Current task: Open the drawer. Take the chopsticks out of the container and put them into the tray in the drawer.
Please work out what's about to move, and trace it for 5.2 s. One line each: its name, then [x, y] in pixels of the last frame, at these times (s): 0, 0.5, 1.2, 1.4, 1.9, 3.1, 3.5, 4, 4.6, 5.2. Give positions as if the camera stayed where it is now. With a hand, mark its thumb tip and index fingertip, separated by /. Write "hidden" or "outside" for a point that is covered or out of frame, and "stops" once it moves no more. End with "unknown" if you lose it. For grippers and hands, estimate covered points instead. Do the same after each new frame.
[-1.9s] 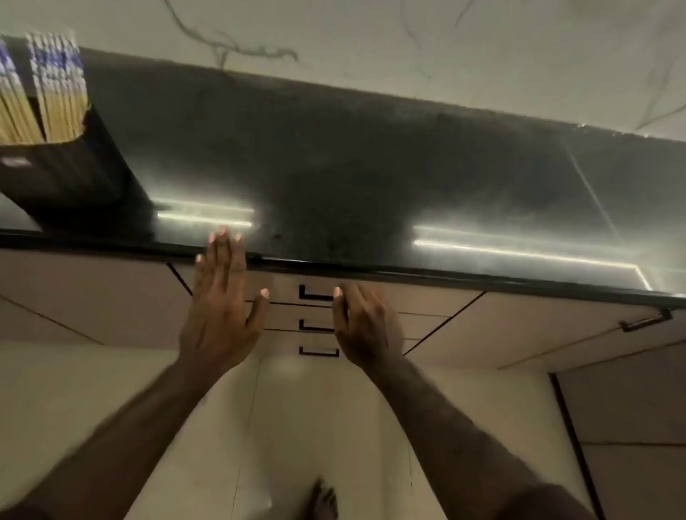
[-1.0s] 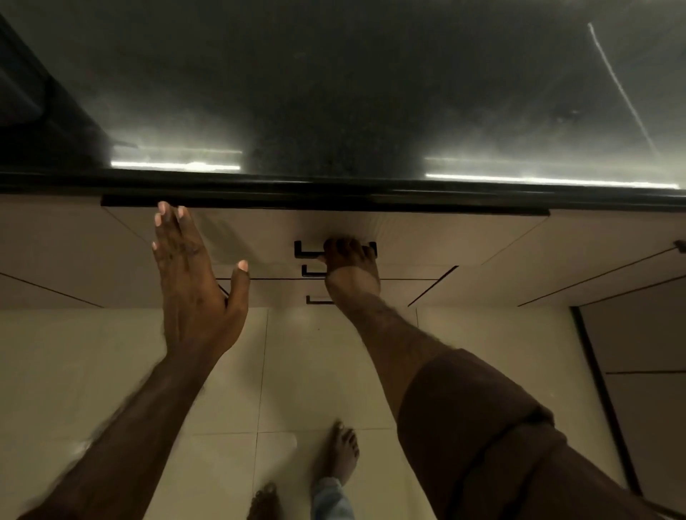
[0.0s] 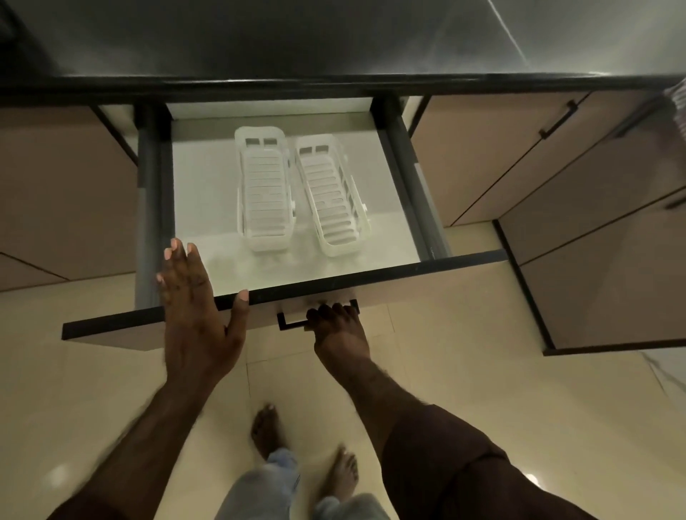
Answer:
kitchen drawer with black handle: [298, 220] [293, 232] [313, 209] stops
left hand: [242, 288]/[187, 245] [257, 342]/[197, 298] [213, 308]/[128, 231] outside unknown
right hand: [320, 345]/[311, 331] [320, 361]/[321, 338] [279, 273]/[299, 262] [136, 188]/[183, 185] unknown

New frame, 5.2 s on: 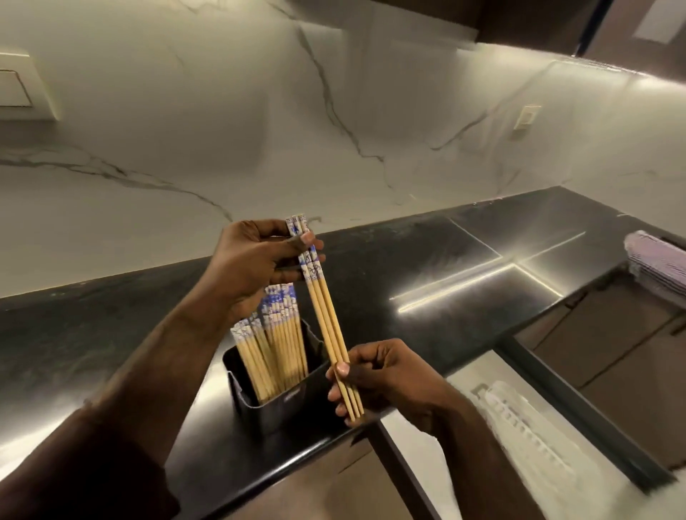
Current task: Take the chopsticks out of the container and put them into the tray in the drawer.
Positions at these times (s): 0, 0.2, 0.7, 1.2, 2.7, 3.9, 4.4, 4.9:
bunch of blue-topped wooden chopsticks: [326, 317] [410, 347] [574, 434] [556, 450] [472, 467] stops
left hand: [310, 237]/[312, 232] [398, 263]/[399, 258] [552, 358]/[548, 355] [525, 387]/[526, 388] [487, 468]/[479, 460] [497, 380]/[492, 376] [347, 301]/[353, 287] [228, 310]/[224, 284]
right hand: [341, 367]/[330, 371] [430, 409]/[414, 415] [624, 509]/[611, 517] [596, 495]/[593, 508] [508, 510]/[504, 495] [512, 389]/[507, 382] [367, 321]/[365, 313] [257, 330]/[255, 319]

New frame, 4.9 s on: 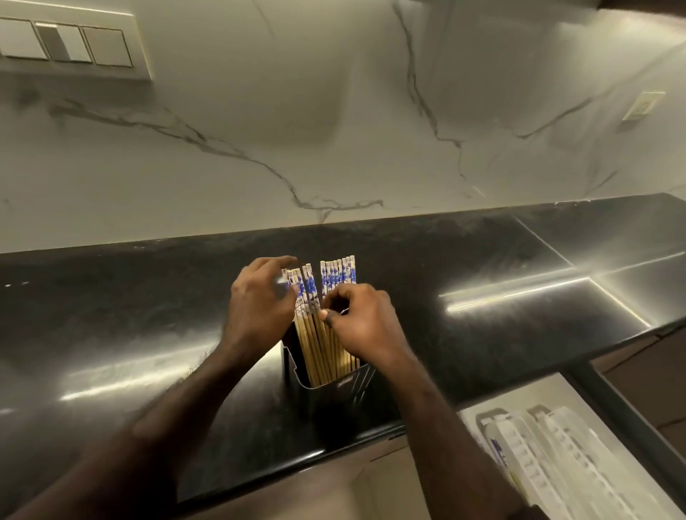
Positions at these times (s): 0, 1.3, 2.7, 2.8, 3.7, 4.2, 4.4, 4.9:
bunch of blue-topped wooden chopsticks: [303, 327] [303, 318] outside outside [591, 481] [558, 476] [556, 479] [552, 491]
left hand: [295, 287]/[293, 259] [305, 287]/[304, 271] outside outside [560, 429]/[549, 409] [535, 428]/[526, 414] [533, 428]/[528, 421] [532, 444]/[524, 438]
right hand: [322, 312]/[320, 300] [303, 328]/[302, 309] outside outside outside outside outside [560, 519]/[561, 518]

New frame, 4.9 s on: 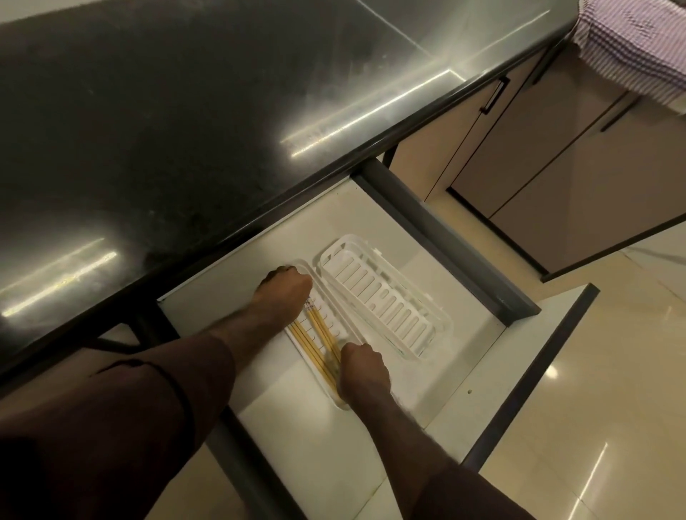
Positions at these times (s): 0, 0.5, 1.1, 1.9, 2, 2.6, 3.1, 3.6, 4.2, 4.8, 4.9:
left hand: [305, 294]/[301, 289] [301, 305]/[298, 293] [295, 303]/[300, 291] [304, 305]/[305, 298] [306, 306]/[309, 299] [309, 303]/[308, 274] unknown
right hand: [330, 361]/[338, 355] [331, 359]/[339, 348] [323, 362]/[334, 342] [338, 358]/[339, 341] [347, 350]/[345, 336] [340, 340]/[345, 317] unknown

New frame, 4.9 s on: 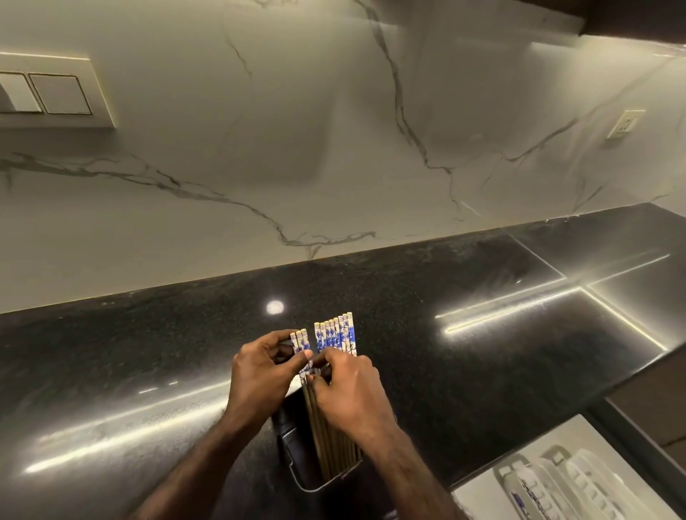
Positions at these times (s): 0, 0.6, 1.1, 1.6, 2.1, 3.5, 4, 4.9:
bunch of blue-topped wooden chopsticks: [315, 399] [318, 380] [454, 395] outside hidden outside outside outside
left hand: [310, 355]/[305, 332] [324, 330]/[326, 319] [512, 334]/[508, 298] unknown
right hand: [310, 369]/[310, 358] [317, 362]/[322, 349] [430, 438]/[415, 424] outside unknown

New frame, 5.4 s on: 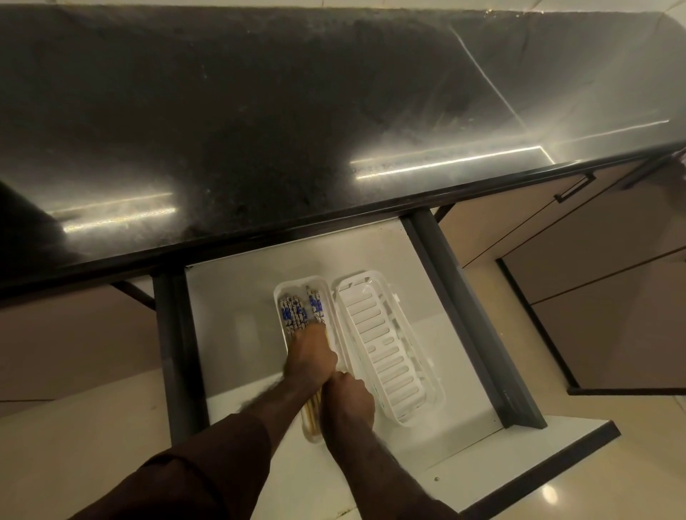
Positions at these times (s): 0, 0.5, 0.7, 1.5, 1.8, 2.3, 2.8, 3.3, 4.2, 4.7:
left hand: [321, 347]/[324, 335] [322, 351]/[323, 342] [318, 353]/[322, 346] [324, 351]/[329, 345] [318, 351]/[323, 335] [279, 381]/[281, 356] [181, 481]/[189, 419] outside outside outside
right hand: [321, 387]/[329, 382] [325, 389]/[331, 387] [327, 390]/[329, 388] [324, 396]/[330, 382] [326, 403]/[331, 387] [311, 415]/[323, 388] [216, 487]/[235, 435] outside outside outside

